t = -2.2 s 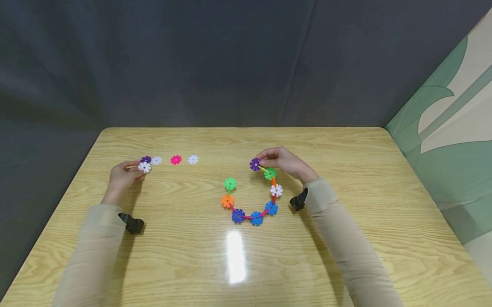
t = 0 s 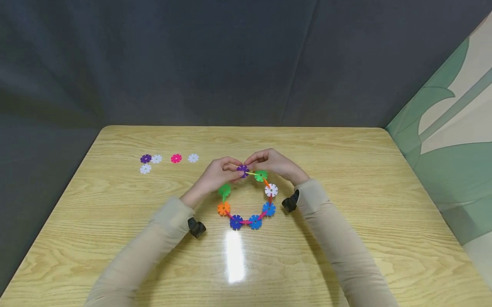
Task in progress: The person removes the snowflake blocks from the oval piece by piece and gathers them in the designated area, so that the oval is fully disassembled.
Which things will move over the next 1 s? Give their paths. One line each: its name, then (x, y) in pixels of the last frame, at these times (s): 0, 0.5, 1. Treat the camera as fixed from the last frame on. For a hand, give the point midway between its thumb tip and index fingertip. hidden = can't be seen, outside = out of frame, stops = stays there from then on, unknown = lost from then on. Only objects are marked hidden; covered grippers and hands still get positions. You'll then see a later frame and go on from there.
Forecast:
purple snowflake block: (243, 171) (234, 170) (233, 168)
yellow snowflake block: (252, 173) (243, 170) (243, 168)
green snowflake block: (261, 176) (251, 170) (251, 167)
orange snowflake block: (266, 182) (258, 177) (259, 173)

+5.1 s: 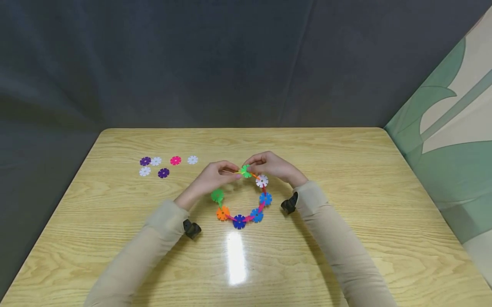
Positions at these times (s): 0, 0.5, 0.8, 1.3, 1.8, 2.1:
yellow snowflake block: (236, 172) (235, 172) (236, 176) (227, 173) (215, 172) (201, 171)
left hand: (246, 172) (249, 173) (249, 178) (241, 173) (227, 171) (212, 170)

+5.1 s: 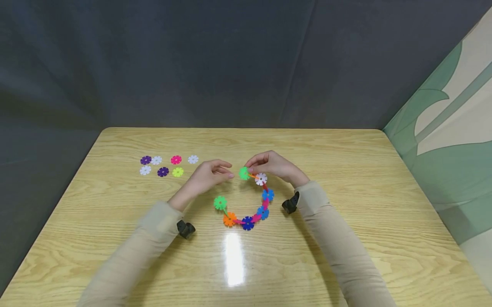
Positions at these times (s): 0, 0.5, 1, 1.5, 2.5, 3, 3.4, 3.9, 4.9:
green snowflake block: (244, 173) (243, 175) (235, 173) (234, 170) (230, 172) (222, 168) (206, 168) (199, 171) (197, 172)
orange snowflake block: (253, 177) (252, 178) (244, 175) (242, 172) (242, 172) (245, 169) stops
left hand: (238, 170) (249, 171) (243, 170) (243, 168) (239, 172) (229, 165) (211, 165) (203, 169) (201, 167)

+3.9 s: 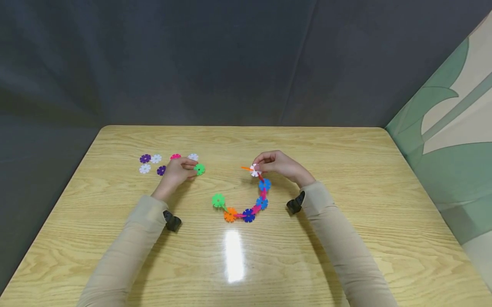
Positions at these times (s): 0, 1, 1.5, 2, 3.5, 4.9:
orange snowflake block: (246, 169) (246, 167) (243, 171) (241, 173) (242, 182) (238, 175)
multicolored snowflake block chain: (256, 210) (255, 209) (255, 210) (254, 212) (264, 221) (257, 215)
left hand: (203, 168) (201, 166) (228, 162) (247, 169) (253, 185) (252, 177)
right hand: (260, 167) (258, 168) (255, 169) (253, 170) (254, 181) (252, 176)

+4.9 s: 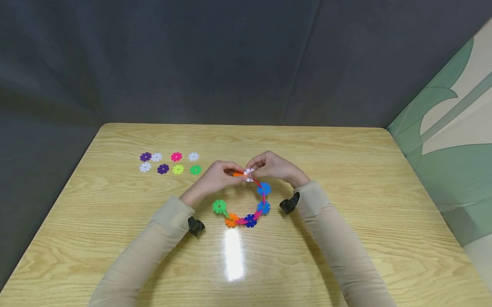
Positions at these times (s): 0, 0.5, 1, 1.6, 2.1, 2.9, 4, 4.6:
orange snowflake block: (238, 174) (239, 178) (240, 181) (220, 168) (214, 159) (208, 157) (210, 159) (205, 158)
multicolored snowflake block chain: (258, 215) (263, 216) (263, 217) (263, 211) (260, 205) (258, 202) (258, 199) (258, 198)
left hand: (253, 177) (252, 180) (251, 184) (234, 167) (220, 160) (212, 156) (215, 152) (247, 160)
right hand: (253, 176) (252, 178) (251, 181) (259, 172) (258, 165) (259, 162) (257, 161) (254, 165)

